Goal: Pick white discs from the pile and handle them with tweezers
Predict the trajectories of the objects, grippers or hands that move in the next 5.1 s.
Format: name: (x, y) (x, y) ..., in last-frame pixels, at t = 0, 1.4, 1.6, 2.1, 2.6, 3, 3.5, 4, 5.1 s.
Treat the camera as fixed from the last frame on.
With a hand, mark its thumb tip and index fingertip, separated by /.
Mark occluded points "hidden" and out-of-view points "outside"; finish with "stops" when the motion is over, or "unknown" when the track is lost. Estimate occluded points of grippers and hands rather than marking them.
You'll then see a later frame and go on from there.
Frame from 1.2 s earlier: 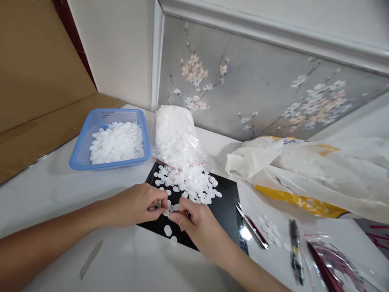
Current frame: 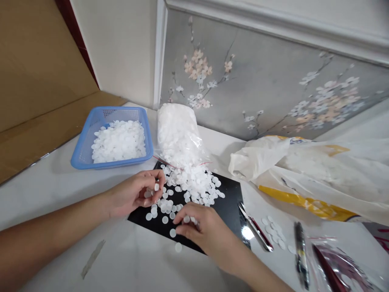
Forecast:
handful of white discs: (153, 190) (174, 204) (172, 205) (173, 208) (177, 203) (174, 200) (172, 196) (169, 192) hidden
handful of white discs: (190, 219) (196, 211) (199, 209) (203, 212) (204, 210) hidden hidden hidden (186, 198)
left hand: (155, 192)/(159, 188) (172, 207)/(170, 209) (178, 208)/(177, 207) (187, 203)/(173, 214) (178, 198)/(170, 207) (164, 190)/(158, 188) (169, 199)/(168, 207) (175, 188)/(166, 194) (170, 189)/(165, 202)
right hand: (179, 227)/(175, 229) (184, 204)/(177, 208) (180, 206)/(182, 214) (183, 210)/(178, 212) (199, 194)/(204, 202) (183, 206)/(177, 203) (183, 196)/(181, 203) (180, 211)/(174, 212) (172, 193)/(175, 202)

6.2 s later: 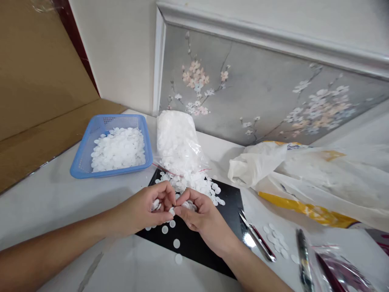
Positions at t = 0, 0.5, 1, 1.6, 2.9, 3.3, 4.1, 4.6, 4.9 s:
handful of white discs: (157, 206) (128, 171) (106, 146) hidden hidden hidden hidden hidden hidden
handful of white discs: (189, 206) (179, 195) (117, 149) hidden hidden hidden hidden hidden hidden
handful of white discs: hidden hidden hidden hidden (153, 198) (154, 196) (157, 208) stops
left hand: (174, 215)/(172, 206) (160, 186)/(160, 189) (109, 146)/(119, 138) (149, 227)/(154, 224) (161, 188)/(162, 192) (160, 187)/(165, 192) (162, 191)/(168, 196) (159, 187)/(170, 195) (158, 186)/(169, 196)
right hand: (174, 207)/(182, 208) (178, 191)/(182, 189) (124, 149)/(109, 147) (171, 223)/(168, 230) (170, 203)/(171, 205) (178, 197)/(173, 203) (167, 212)/(166, 209) (171, 214)/(169, 217) (185, 193)/(177, 197)

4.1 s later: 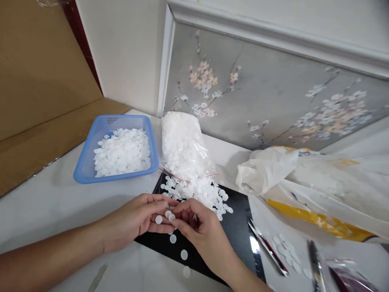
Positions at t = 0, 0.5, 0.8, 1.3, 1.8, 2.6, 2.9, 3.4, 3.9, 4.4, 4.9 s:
handful of white discs: hidden hidden hidden hidden hidden hidden (190, 230) (191, 227) (187, 231) (189, 227) (183, 221)
left hand: (171, 199)/(176, 203) (167, 194)/(178, 203) (166, 193)/(177, 204) (155, 191)/(163, 191) (151, 229)/(155, 231) (167, 233)/(169, 234) (170, 225)/(167, 237) (164, 208)/(156, 208) (161, 204)/(154, 208) (166, 205)/(155, 213) (155, 205)/(153, 198)
right hand: (175, 220)/(174, 218) (179, 223)/(178, 227) (194, 201)/(186, 205) (179, 228)/(173, 227) (178, 223)/(173, 233) (178, 242)/(175, 243) (180, 236)/(177, 235) (182, 231)/(180, 234) (179, 230)/(177, 238) (180, 215)/(190, 219) (173, 221)/(169, 223)

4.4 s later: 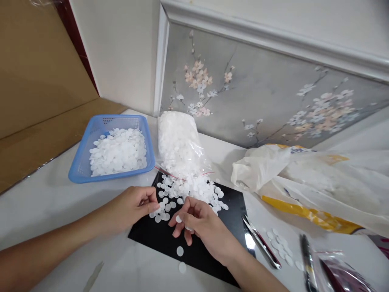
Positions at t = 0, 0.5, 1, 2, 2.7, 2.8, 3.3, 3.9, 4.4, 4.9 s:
handful of white discs: (184, 224) (179, 219) (180, 215) (183, 208) (179, 210) (178, 211) (175, 213) (183, 204) (182, 207) (180, 208)
left hand: (162, 203)/(151, 212) (151, 203)/(148, 197) (164, 215)/(160, 222) (163, 193)/(153, 204) (162, 209)/(157, 218) (164, 206)/(157, 218) (169, 199)/(162, 210) (174, 204)/(163, 209) (170, 205)/(161, 214) (165, 201)/(158, 206)
right hand: (174, 213)/(185, 216) (169, 220)/(165, 221) (172, 215)/(172, 223) (173, 211)/(167, 209) (170, 208)/(167, 217) (171, 208)/(169, 214) (169, 204)/(178, 210) (171, 201)/(170, 204) (165, 210)/(172, 212) (178, 210)/(180, 207)

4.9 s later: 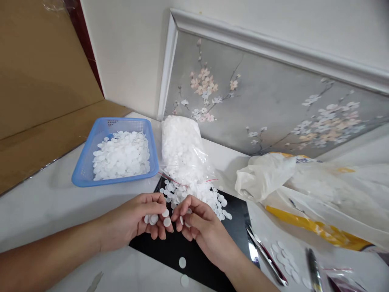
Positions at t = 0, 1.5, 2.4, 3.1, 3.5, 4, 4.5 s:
handful of white discs: (157, 218) (161, 211) (164, 205) (148, 199) (150, 201) hidden hidden
handful of white discs: (185, 216) (191, 218) (195, 216) (195, 214) (186, 217) (184, 216) (184, 208)
left hand: (170, 208)/(162, 213) (175, 203)/(168, 206) (176, 199)/(168, 203) (162, 192)/(164, 194) (161, 207)/(161, 211) (162, 214)/(160, 216) (158, 215)/(161, 227)
right hand: (183, 218)/(185, 215) (184, 207)/(186, 209) (187, 205)/(185, 206) (189, 208)/(197, 209) (173, 214)/(168, 213) (176, 212)/(168, 215) (176, 204)/(180, 211)

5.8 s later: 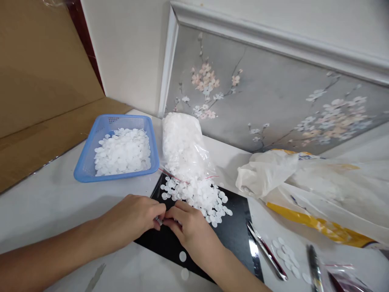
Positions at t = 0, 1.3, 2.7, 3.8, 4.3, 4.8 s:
metal tweezers with red grip: (267, 251) (267, 251) (267, 251) (267, 251) (276, 234) (300, 246)
small white disc: hidden hidden (166, 236) (215, 245) (234, 248) (253, 245)
left hand: (154, 222)/(156, 229) (160, 238)/(168, 234) (162, 182)/(147, 199) unknown
right hand: (167, 220)/(161, 225) (187, 235)/(182, 241) (181, 168)/(187, 197) (275, 225)/(274, 227) (272, 234)/(270, 237) (277, 230)/(259, 221)

